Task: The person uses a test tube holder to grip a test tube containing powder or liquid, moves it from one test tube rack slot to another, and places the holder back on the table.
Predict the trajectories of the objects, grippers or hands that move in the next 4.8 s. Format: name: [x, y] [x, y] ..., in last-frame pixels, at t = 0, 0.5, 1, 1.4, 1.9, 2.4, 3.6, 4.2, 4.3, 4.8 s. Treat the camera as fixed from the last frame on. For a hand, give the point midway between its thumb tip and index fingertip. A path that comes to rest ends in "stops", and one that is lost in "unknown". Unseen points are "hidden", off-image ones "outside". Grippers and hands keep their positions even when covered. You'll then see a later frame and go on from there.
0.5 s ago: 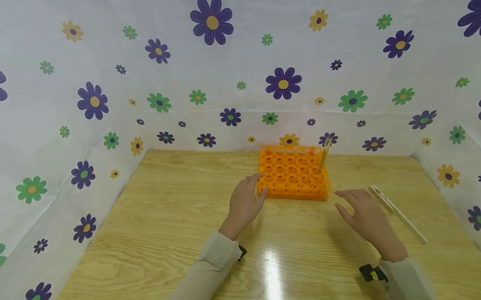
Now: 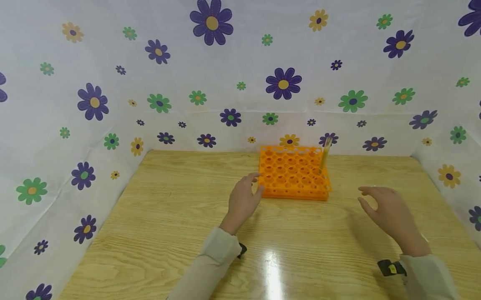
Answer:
right hand: [344, 192] [359, 191] [368, 193] [373, 196] [374, 200] stops

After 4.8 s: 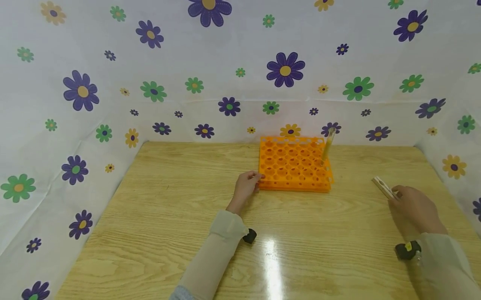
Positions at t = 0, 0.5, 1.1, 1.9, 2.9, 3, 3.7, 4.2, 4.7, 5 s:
wooden test tube holder: [391, 193] [391, 193] [391, 191] [393, 182] [395, 169] [394, 168] [393, 162] [398, 154] [402, 141] [407, 134]
right hand: [373, 193] [372, 193] [375, 192] [377, 183] [375, 170] [374, 169] [375, 168] [380, 163] [387, 151] [392, 146]

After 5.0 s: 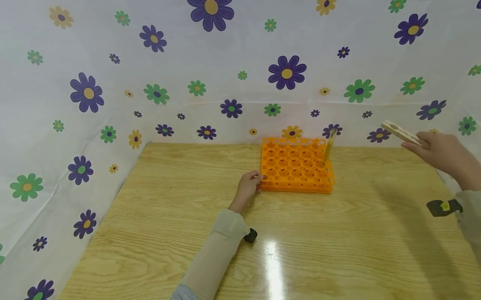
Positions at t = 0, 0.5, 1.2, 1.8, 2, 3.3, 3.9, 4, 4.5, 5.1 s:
wooden test tube holder: [407, 136] [399, 127] [380, 114] [370, 114] [365, 113] [353, 127] [349, 131] [349, 132] stops
right hand: [393, 148] [389, 141] [375, 127] [364, 126] [359, 126] [348, 137] [344, 142] [343, 142] stops

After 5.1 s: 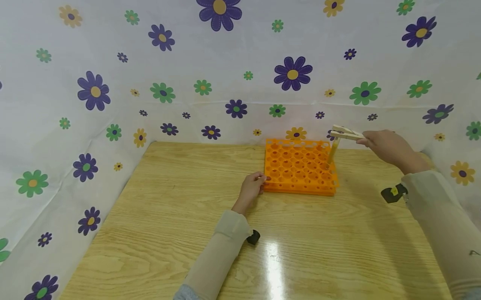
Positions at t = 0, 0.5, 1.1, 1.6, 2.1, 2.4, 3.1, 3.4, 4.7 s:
wooden test tube holder: [352, 135] [351, 137] [348, 142] [346, 147] [345, 150] [343, 152] [341, 157] stops
right hand: [345, 146] [345, 147] [341, 151] [340, 157] [339, 159] [338, 161] [336, 165] stops

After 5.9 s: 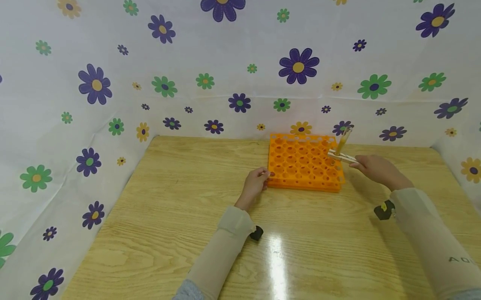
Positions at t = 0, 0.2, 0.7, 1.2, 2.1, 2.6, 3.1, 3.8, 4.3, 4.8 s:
wooden test tube holder: [346, 157] [346, 157] [346, 158] [347, 157] [349, 152] [349, 149] [350, 147] [348, 142] [346, 140] [339, 140]
right hand: [340, 166] [340, 167] [341, 166] [340, 165] [341, 162] [343, 159] [343, 156] [342, 153] [340, 150] [333, 149]

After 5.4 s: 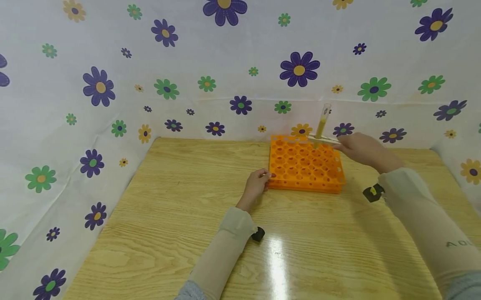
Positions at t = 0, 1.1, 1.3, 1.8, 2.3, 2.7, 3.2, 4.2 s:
wooden test tube holder: [328, 141] [309, 145] [308, 146] [309, 147] [309, 148] [309, 150] [309, 152] [308, 155]
right hand: [320, 148] [306, 154] [306, 155] [306, 156] [305, 157] [306, 159] [305, 160] [305, 163]

